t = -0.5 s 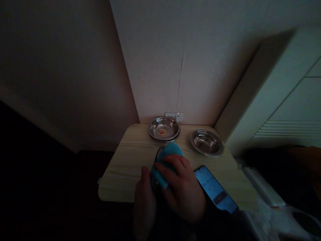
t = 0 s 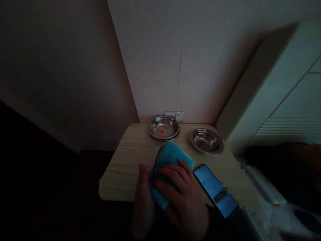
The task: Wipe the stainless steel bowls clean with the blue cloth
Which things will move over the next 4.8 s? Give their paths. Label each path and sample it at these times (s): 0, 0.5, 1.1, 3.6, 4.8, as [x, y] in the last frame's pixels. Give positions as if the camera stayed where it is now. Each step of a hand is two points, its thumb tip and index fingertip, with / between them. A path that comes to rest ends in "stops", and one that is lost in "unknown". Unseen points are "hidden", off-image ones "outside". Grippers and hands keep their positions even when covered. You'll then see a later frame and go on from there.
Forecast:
stainless steel bowl: hidden [166, 176] [170, 186] [167, 187] [163, 173]
blue cloth: [171, 170] [172, 169] [178, 168] [171, 164] [173, 180]
right hand: [163, 184]/[153, 176] [169, 188]/[159, 178] [175, 175]/[170, 167] [170, 169]/[163, 159] [166, 209]/[156, 202]

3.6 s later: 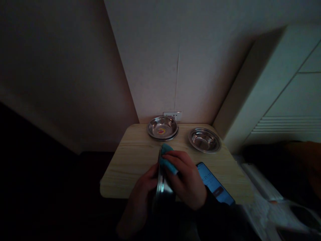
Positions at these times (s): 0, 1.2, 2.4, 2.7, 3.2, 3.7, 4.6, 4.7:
stainless steel bowl: [165, 182] [161, 170] [154, 165] [153, 164] [155, 164] [157, 167] [166, 166] [166, 167]
blue cloth: [168, 161] [170, 176] [172, 177] [176, 177] [174, 189] [183, 171] [179, 172] [178, 167]
left hand: [160, 177]/[169, 165] [149, 162]/[152, 162] unknown
right hand: [167, 165]/[161, 157] [163, 201]/[154, 196] [163, 194]/[158, 195] [169, 195]/[162, 194] [168, 192]/[162, 190] [183, 182]/[178, 173] [175, 191]/[163, 180] [179, 184]/[170, 171]

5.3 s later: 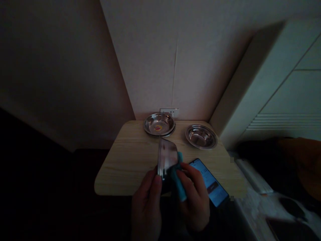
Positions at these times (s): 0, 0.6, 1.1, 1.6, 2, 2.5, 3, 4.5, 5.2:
stainless steel bowl: [167, 165] [165, 164] [163, 165] [160, 164] [163, 163] [159, 163] [156, 162] [159, 164] [159, 164]
blue cloth: [178, 177] [176, 181] [174, 180] [181, 183] [182, 183] [178, 181] [179, 183] [178, 181] [177, 181]
left hand: [156, 175]/[160, 168] [157, 176]/[161, 171] [155, 177]/[159, 176] [148, 171]/[152, 165] [155, 170]/[159, 164] [163, 176]/[166, 166] [164, 180]/[168, 169] [162, 175]/[166, 166] [161, 177]/[164, 168]
right hand: [178, 185]/[172, 174] [179, 187]/[172, 177] [179, 188]/[170, 178] [188, 173]/[183, 168] [182, 170]/[180, 173] [174, 173]/[173, 171] [173, 171]/[171, 170] [174, 175]/[169, 170] [172, 174]/[170, 173]

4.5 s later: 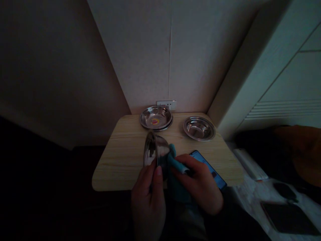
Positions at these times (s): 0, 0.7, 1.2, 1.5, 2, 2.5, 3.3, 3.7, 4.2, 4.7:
stainless steel bowl: [156, 158] [156, 157] [155, 156] [156, 158] [157, 160] [164, 161] [164, 162] [161, 162] [162, 161] [159, 164]
blue cloth: [177, 173] [176, 174] [176, 171] [175, 170] [173, 172] [187, 168] [174, 156] [171, 157] [173, 153] [167, 160]
left hand: [159, 169]/[164, 159] [158, 171]/[162, 161] [157, 170]/[160, 162] [157, 169]/[161, 161] [153, 169]/[158, 165] [152, 164]/[157, 162] [153, 171]/[160, 167] [152, 171]/[158, 166] [152, 172]/[157, 168] [146, 169]/[151, 167]
right hand: [172, 168]/[168, 164] [170, 167]/[168, 166] [171, 165]/[168, 162] [170, 166]/[166, 162] [170, 167]/[166, 162] [183, 167]/[178, 162] [166, 173]/[156, 156] [165, 164]/[157, 147] [171, 146]/[162, 140] [168, 153]/[158, 144]

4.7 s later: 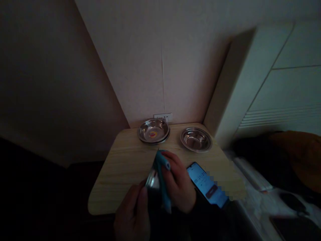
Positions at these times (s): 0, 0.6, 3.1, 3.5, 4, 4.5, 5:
stainless steel bowl: [156, 181] [153, 179] [150, 176] [154, 176] [155, 181] [153, 181] [151, 183]
blue cloth: [164, 176] [161, 169] [161, 182] [161, 178] [160, 173] stops
left hand: [144, 187]/[149, 183] [139, 185]/[142, 183] [139, 180]/[141, 179] [142, 185]/[142, 186] [146, 188]/[148, 186] [147, 192]/[150, 189] [144, 193]/[147, 190]
right hand: [164, 169]/[154, 160] [154, 194]/[144, 177] [156, 212]/[144, 200] [149, 216]/[139, 203] [161, 194]/[149, 176] [156, 189]/[148, 171] [153, 189]/[144, 173]

